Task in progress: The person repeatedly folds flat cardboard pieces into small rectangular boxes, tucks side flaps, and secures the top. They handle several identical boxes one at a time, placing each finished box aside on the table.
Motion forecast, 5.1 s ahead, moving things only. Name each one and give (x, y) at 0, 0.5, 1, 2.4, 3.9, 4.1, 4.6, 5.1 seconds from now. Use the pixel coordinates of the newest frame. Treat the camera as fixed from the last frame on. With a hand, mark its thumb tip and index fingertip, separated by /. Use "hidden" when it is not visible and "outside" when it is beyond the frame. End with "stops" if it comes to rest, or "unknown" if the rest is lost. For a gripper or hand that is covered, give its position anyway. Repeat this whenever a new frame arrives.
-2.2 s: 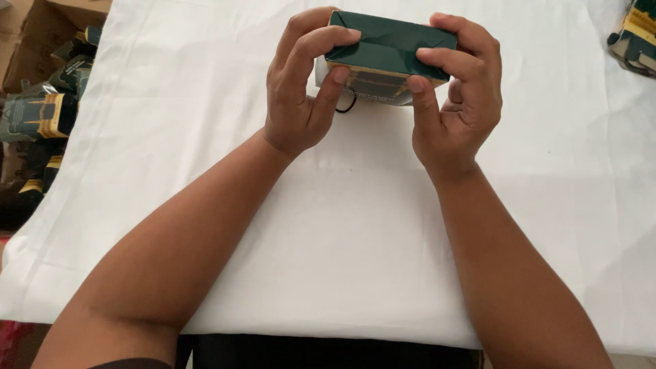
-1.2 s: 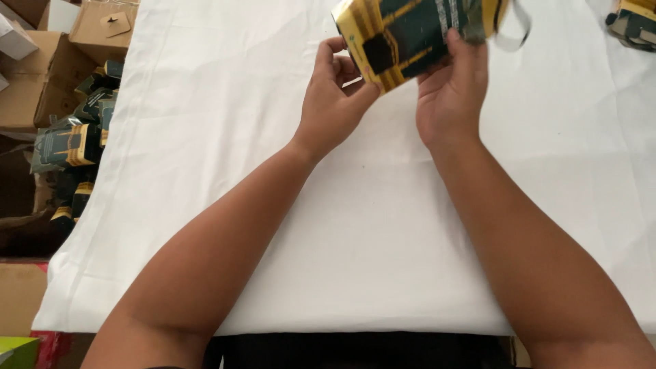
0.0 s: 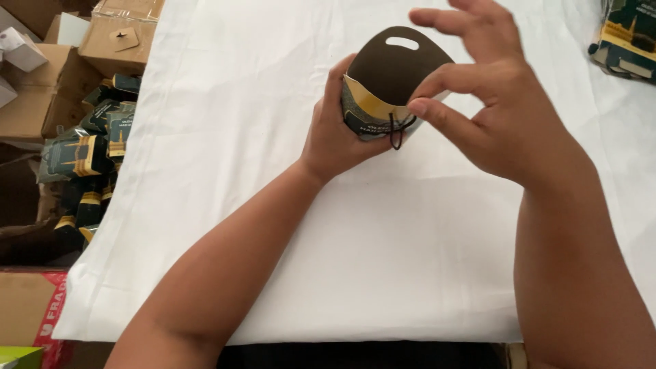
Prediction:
green and gold cardboard gift box: (392, 87) (397, 88) (409, 95) (405, 110) (396, 111) (397, 112) (393, 106) (408, 117)
left hand: (403, 133)/(361, 58) (400, 132)/(359, 58) (409, 146)/(358, 49) (376, 118)/(382, 102) (380, 102)/(377, 78) (382, 97)/(375, 85) (375, 91)/(374, 91) (401, 103)/(382, 108)
right hand: (410, 98)/(415, 106) outside (462, 89)/(452, 93) (416, 118)/(421, 88) (413, 111)/(428, 70) (412, 115)/(423, 74) (448, 105)/(414, 80) (415, 101)/(419, 100)

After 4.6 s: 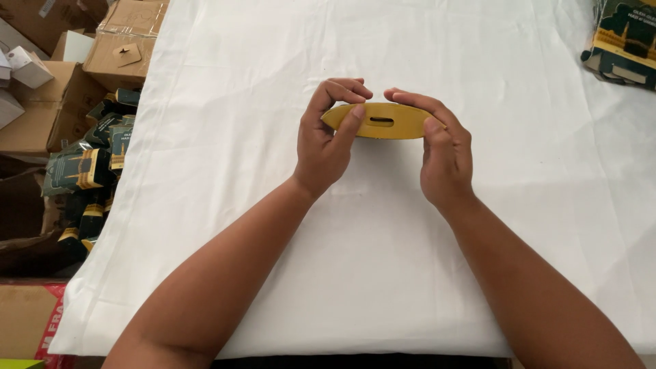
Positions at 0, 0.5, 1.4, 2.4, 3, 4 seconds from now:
green and gold cardboard gift box: (379, 121) (394, 131) (396, 129) (396, 114) (411, 92) (400, 95)
left hand: (360, 107)/(361, 107) (387, 118)/(369, 123) (398, 147)/(383, 125) (378, 136)/(364, 89) (369, 110)/(343, 64) (394, 153)/(359, 90)
right hand: (432, 119)/(399, 96) (401, 116)/(405, 114) (422, 112)/(438, 77) (424, 148)/(427, 142) (413, 113)/(429, 88) (404, 112)/(412, 110)

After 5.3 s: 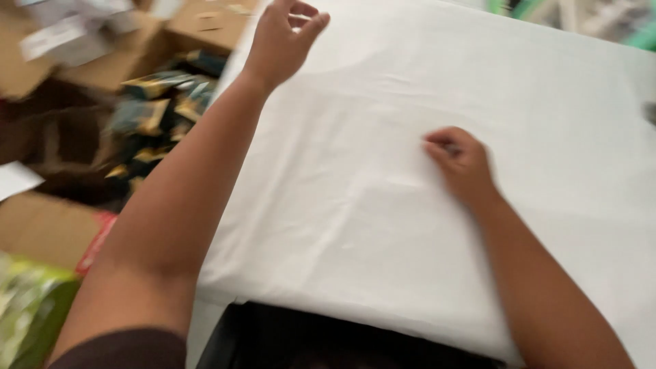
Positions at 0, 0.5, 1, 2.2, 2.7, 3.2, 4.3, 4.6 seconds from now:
green and gold cardboard gift box: outside outside outside outside (498, 78) (468, 110) (527, 70) (541, 65)
left hand: (325, 20)/(318, 12) (452, 122)/(454, 104) (455, 122)/(456, 106) (459, 85)/(454, 75) (436, 95)/(443, 96) (409, 89)/(413, 93) (446, 98)/(447, 72) (465, 136)/(447, 51)
right hand: (427, 146)/(428, 142) (543, 139)/(542, 131) outside outside (501, 101)/(493, 102) (449, 121)/(474, 78) (479, 102)/(488, 96) (482, 127)/(482, 76)

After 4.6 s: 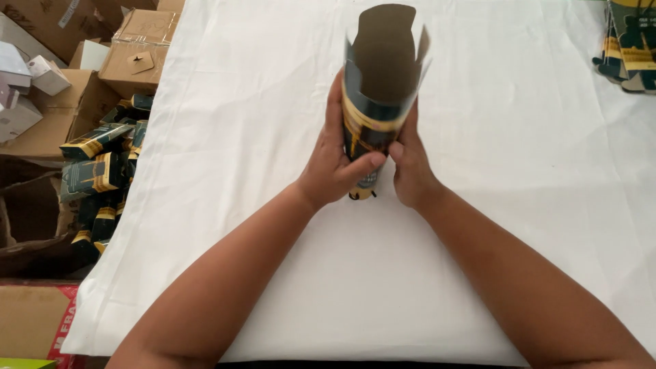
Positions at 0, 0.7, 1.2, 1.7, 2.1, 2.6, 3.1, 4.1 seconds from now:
green and gold cardboard gift box: (381, 100) (369, 101) (383, 102) (382, 97) (373, 110) (374, 119) (371, 121) (383, 110)
left hand: (381, 152)/(342, 70) (388, 169)/(332, 72) (384, 165)/(332, 72) (388, 160)/(329, 73) (361, 154)/(321, 91) (338, 125)/(341, 108) (322, 108)/(332, 85) (351, 150)/(366, 132)
right hand: (395, 141)/(387, 86) (396, 176)/(393, 82) (390, 179)/(430, 88) (407, 147)/(471, 105) (403, 121)/(406, 85) (402, 117)/(394, 105) (439, 117)/(461, 82) (393, 146)/(385, 119)

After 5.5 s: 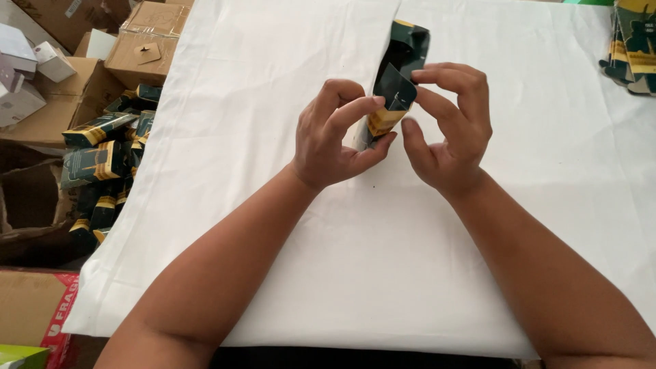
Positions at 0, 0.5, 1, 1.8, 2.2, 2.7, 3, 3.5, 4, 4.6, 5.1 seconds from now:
green and gold cardboard gift box: (396, 82) (389, 88) (392, 87) (406, 80) (396, 80) (403, 91) (404, 91) (390, 101) (378, 87) (376, 94) (374, 96)
left hand: (392, 127)/(375, 100) (390, 138)/(386, 108) (385, 140)/(384, 122) (375, 108)/(365, 90) (368, 104)/(372, 91) (380, 114)/(378, 91) (380, 115)/(377, 93) (375, 117)/(387, 88) (350, 95)/(357, 58) (370, 105)/(380, 77) (383, 108)/(380, 108)
right hand: (413, 115)/(408, 92) (416, 114)/(431, 112) (407, 131)/(396, 118) (396, 156)/(397, 117) (385, 103)/(397, 92) (402, 92)/(402, 101) (403, 98)/(402, 109) (382, 111)/(386, 120) (403, 87)/(406, 67) (396, 92)/(427, 87) (396, 101)/(420, 96)

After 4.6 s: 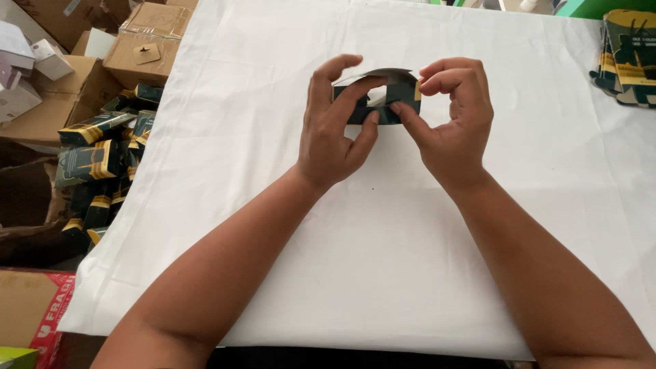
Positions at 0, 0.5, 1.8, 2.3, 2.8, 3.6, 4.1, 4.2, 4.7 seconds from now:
green and gold cardboard gift box: (377, 98) (376, 100) (378, 104) (387, 95) (385, 86) (396, 143) (373, 93) (374, 93) (388, 112)
left hand: (371, 109)/(381, 82) (384, 112)/(381, 112) (379, 111)/(381, 100) (353, 103)/(352, 91) (390, 142)/(343, 54) (400, 186)/(402, 140) (385, 143)/(375, 82) (385, 141)/(376, 82) (385, 150)/(375, 114)
right hand: (397, 96)/(427, 92) (396, 105)/(420, 101) (388, 117)/(393, 97) (409, 107)/(429, 80) (386, 123)/(425, 80) (429, 105)/(421, 97) (399, 111)/(407, 63) (399, 112)/(407, 63) (393, 119)/(401, 85)

